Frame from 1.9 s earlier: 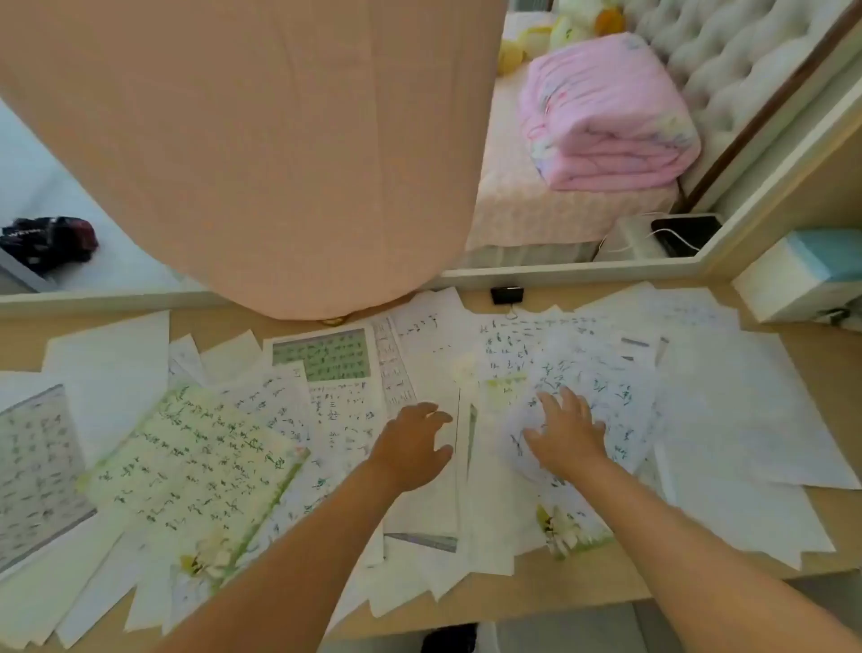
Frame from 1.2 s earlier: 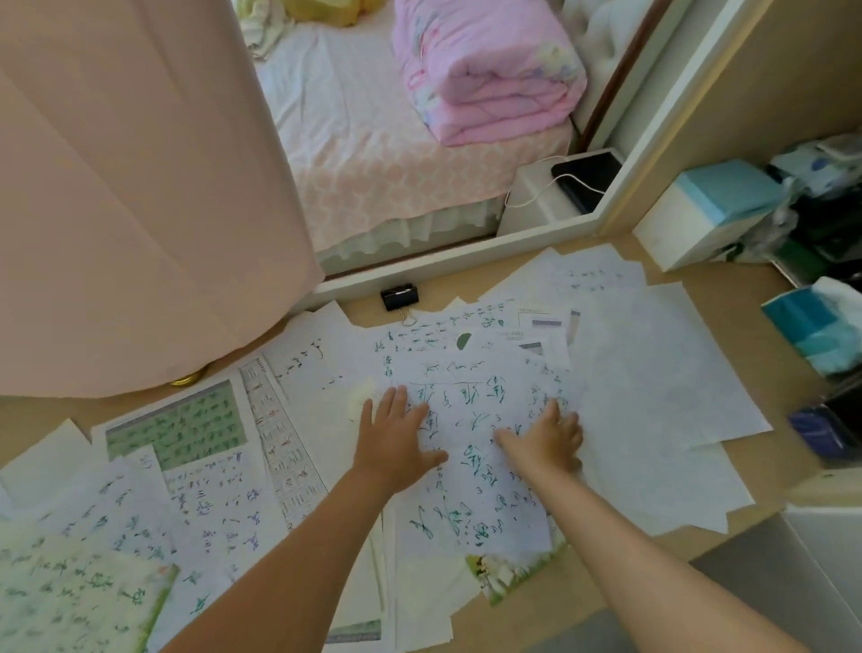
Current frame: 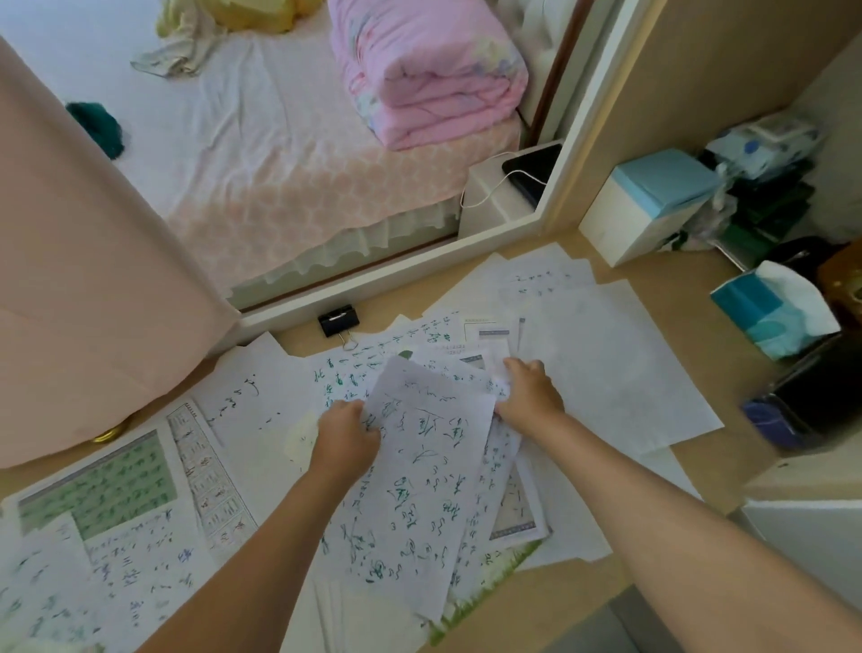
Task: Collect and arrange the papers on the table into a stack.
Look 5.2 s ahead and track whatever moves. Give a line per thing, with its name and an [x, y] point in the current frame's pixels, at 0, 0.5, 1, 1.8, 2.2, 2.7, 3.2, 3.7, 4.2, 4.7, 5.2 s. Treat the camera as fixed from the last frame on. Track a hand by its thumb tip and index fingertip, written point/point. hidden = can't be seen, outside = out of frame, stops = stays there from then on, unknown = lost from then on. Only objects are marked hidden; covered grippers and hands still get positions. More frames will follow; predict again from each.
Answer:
white sheets with green cursive writing: [418, 485] [459, 470] [395, 504] [411, 451] [411, 451] [411, 451] [411, 451] [438, 611] [513, 558] [576, 537] [588, 528]
blank off-white sheets: [620, 370] [620, 370] [620, 370] [559, 396] [533, 397] [542, 386] [395, 458] [388, 471] [463, 420] [513, 425] [519, 410]
white sheet with large green characters: hidden hidden hidden hidden hidden hidden hidden hidden hidden [453, 469] [440, 375]
left hand: [371, 426]/[372, 426] [415, 413]/[383, 382] [364, 448]/[295, 405] [552, 448]/[525, 366] [513, 422]/[481, 370] [522, 378]/[506, 363] [337, 461]/[325, 444] [347, 485]/[322, 475] [408, 418]/[393, 408] [469, 420]/[434, 382] [447, 426]/[422, 389]
right hand: [492, 401]/[507, 365] [501, 363]/[497, 361] [449, 419]/[447, 393] [603, 409]/[640, 385] [589, 405]/[618, 399] [619, 384]/[604, 376] [508, 423]/[516, 400] [470, 430]/[466, 430] [534, 423]/[533, 410] [581, 433]/[617, 408] [579, 416]/[586, 401]

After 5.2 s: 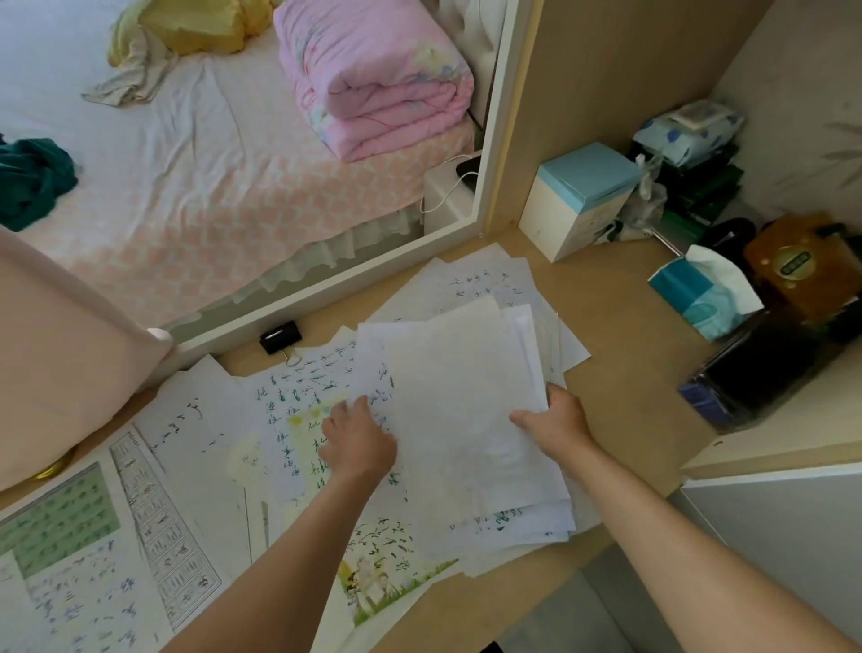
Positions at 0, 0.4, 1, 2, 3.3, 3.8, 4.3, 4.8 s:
white sheets with green cursive writing: [501, 525] [463, 543] [433, 551] hidden hidden hidden hidden hidden
blank off-white sheets: [465, 411] [446, 425] [423, 433] [345, 485] hidden hidden hidden hidden
white sheet with large green characters: [377, 384] [354, 404] [289, 403] [421, 460] [271, 528] [247, 490] stops
paper stack with blank top sheet: hidden hidden hidden hidden [388, 427] [420, 429] [447, 421] [472, 382]
left hand: [386, 433]/[362, 399] [370, 435]/[331, 417] [251, 444]/[254, 444] [299, 499]/[271, 470] [208, 514]/[155, 484] [402, 474]/[400, 411] [426, 439]/[422, 383] [420, 385]/[405, 370]
right hand: [513, 413]/[519, 398] [490, 427]/[492, 407] [473, 430]/[470, 406] [460, 437]/[465, 431] [380, 463]/[388, 424] [481, 427]/[526, 401] [469, 400]/[485, 394] [517, 377]/[509, 373]

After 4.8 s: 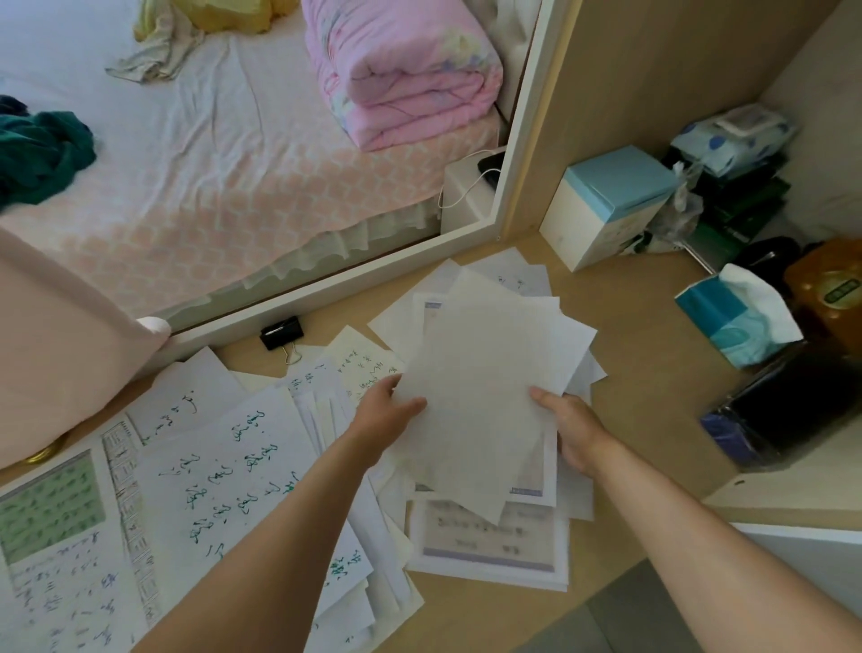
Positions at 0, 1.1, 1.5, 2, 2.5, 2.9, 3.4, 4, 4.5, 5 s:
paper stack with blank top sheet: [478, 397] [257, 518] [252, 538] [234, 538] [275, 532] [362, 505] [380, 483] [238, 525] [199, 524] [199, 524]
papers with purple-bordered top sheet: [492, 539] [492, 539] [492, 539] [492, 539] [492, 539] [492, 539] [492, 539] [492, 539] [492, 539] [546, 515]
white sheet with dense green handwriting: hidden [259, 432] [259, 432] [259, 432] [259, 432] [205, 519] [207, 519] outside hidden hidden
left hand: [422, 397]/[408, 378] [192, 551]/[139, 549] [181, 553]/[168, 543] [156, 557]/[151, 513] [149, 576]/[112, 536] [237, 521]/[190, 475] [213, 533]/[191, 490] [165, 541]/[144, 528] [295, 476]/[281, 430] [495, 465]/[465, 435]
right hand: [527, 396]/[518, 389] [312, 496]/[335, 476] [304, 513]/[343, 466] [279, 515]/[292, 497] [309, 503]/[312, 478] [398, 479]/[394, 463] [409, 450]/[406, 431] [276, 487]/[264, 458] [466, 475]/[453, 446] [544, 489]/[540, 441]

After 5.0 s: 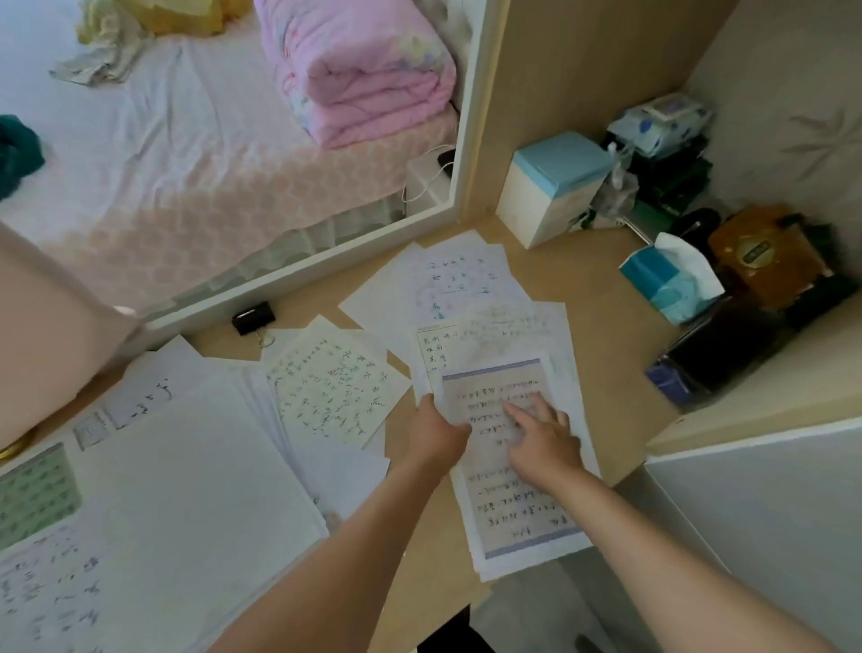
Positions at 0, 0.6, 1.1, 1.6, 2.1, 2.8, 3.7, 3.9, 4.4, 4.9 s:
papers with purple-bordered top sheet: [509, 451] [495, 449] [417, 458] [345, 485] [337, 464] stops
white sheets with sparse green writing and red marks: [455, 283] [455, 283] [455, 283] [471, 313] [481, 343] [515, 345] [483, 360] [490, 367] [486, 383] [475, 379]
left hand: [464, 419]/[436, 397] [458, 402]/[451, 399] [373, 413]/[368, 396] [306, 398]/[265, 362] [431, 388]/[411, 342] [438, 357]/[391, 310] [432, 342]/[399, 330] [463, 357]/[421, 337] [460, 364]/[422, 348] [458, 365]/[415, 348]
right hand: [511, 441]/[505, 399] [526, 406]/[542, 369] [453, 389]/[446, 369] [445, 369]/[439, 340] [503, 353]/[517, 331] [557, 326]/[561, 330] [513, 328]/[521, 330] [520, 342]/[531, 327] [516, 352]/[518, 336] [513, 343]/[506, 330]

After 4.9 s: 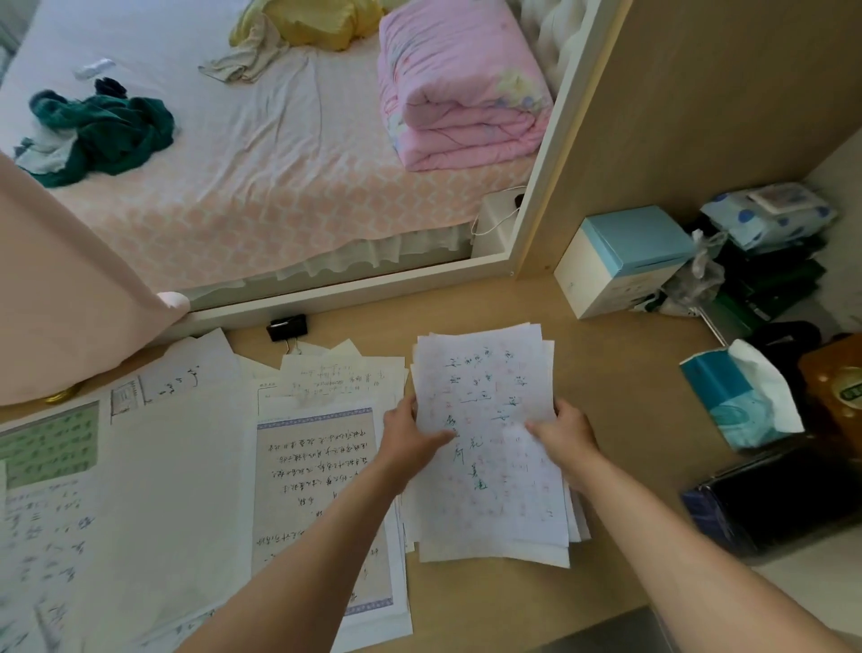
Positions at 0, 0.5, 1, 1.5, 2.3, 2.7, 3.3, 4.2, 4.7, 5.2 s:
papers with purple-bordered top sheet: [321, 505] [321, 505] [313, 442] [304, 369] hidden hidden hidden hidden hidden hidden
white sheets with sparse green writing and red marks: [488, 442] [360, 476] [330, 523] [285, 510] [216, 492] [234, 486] [261, 475] [379, 473] [517, 471] [530, 466]
left hand: [462, 433]/[426, 399] [302, 453]/[309, 444] [276, 488]/[239, 461] [214, 485]/[224, 456] [88, 471]/[39, 433] [59, 417]/[43, 401] [160, 490]/[137, 460] [289, 462]/[308, 451] [479, 480]/[458, 466] [376, 431]/[362, 416]
right hand: [530, 423]/[527, 406] [409, 455]/[411, 442] [372, 499]/[393, 467] [329, 484]/[361, 440] [269, 462]/[293, 418] [312, 463]/[298, 427] [335, 478]/[311, 451] [444, 456]/[437, 439] [560, 459]/[576, 430] [424, 456]/[414, 439]

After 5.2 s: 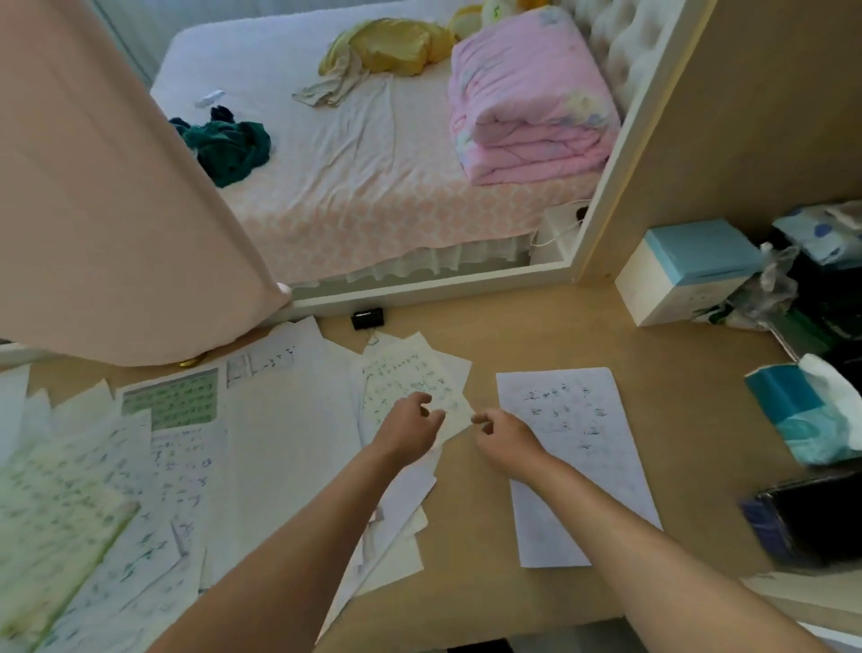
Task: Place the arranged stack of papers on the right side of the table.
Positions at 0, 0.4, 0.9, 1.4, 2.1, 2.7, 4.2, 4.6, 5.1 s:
paper stack with blank top sheet: [290, 458] [291, 457] [272, 465] [290, 459] [311, 459] [215, 482] [207, 458] [202, 482] [259, 451]
plain bright white sheet: [390, 473] [390, 473] [390, 473] [390, 473] [360, 491] [334, 507] [334, 404] [352, 429] [335, 418]
left hand: [441, 407]/[428, 395] [243, 462]/[211, 455] [237, 464]/[222, 461] [246, 471]/[239, 453] [241, 444]/[232, 447] [168, 470]/[167, 441] [155, 467]/[158, 447] [145, 467]/[159, 440] [216, 430]/[225, 408]
right hand: [482, 432]/[472, 419] [338, 452]/[353, 431] [321, 472]/[359, 449] [318, 471]/[329, 459] [351, 466]/[350, 443] [308, 465]/[329, 426] [324, 432]/[336, 445] [308, 473]/[330, 448] [346, 393]/[297, 422]

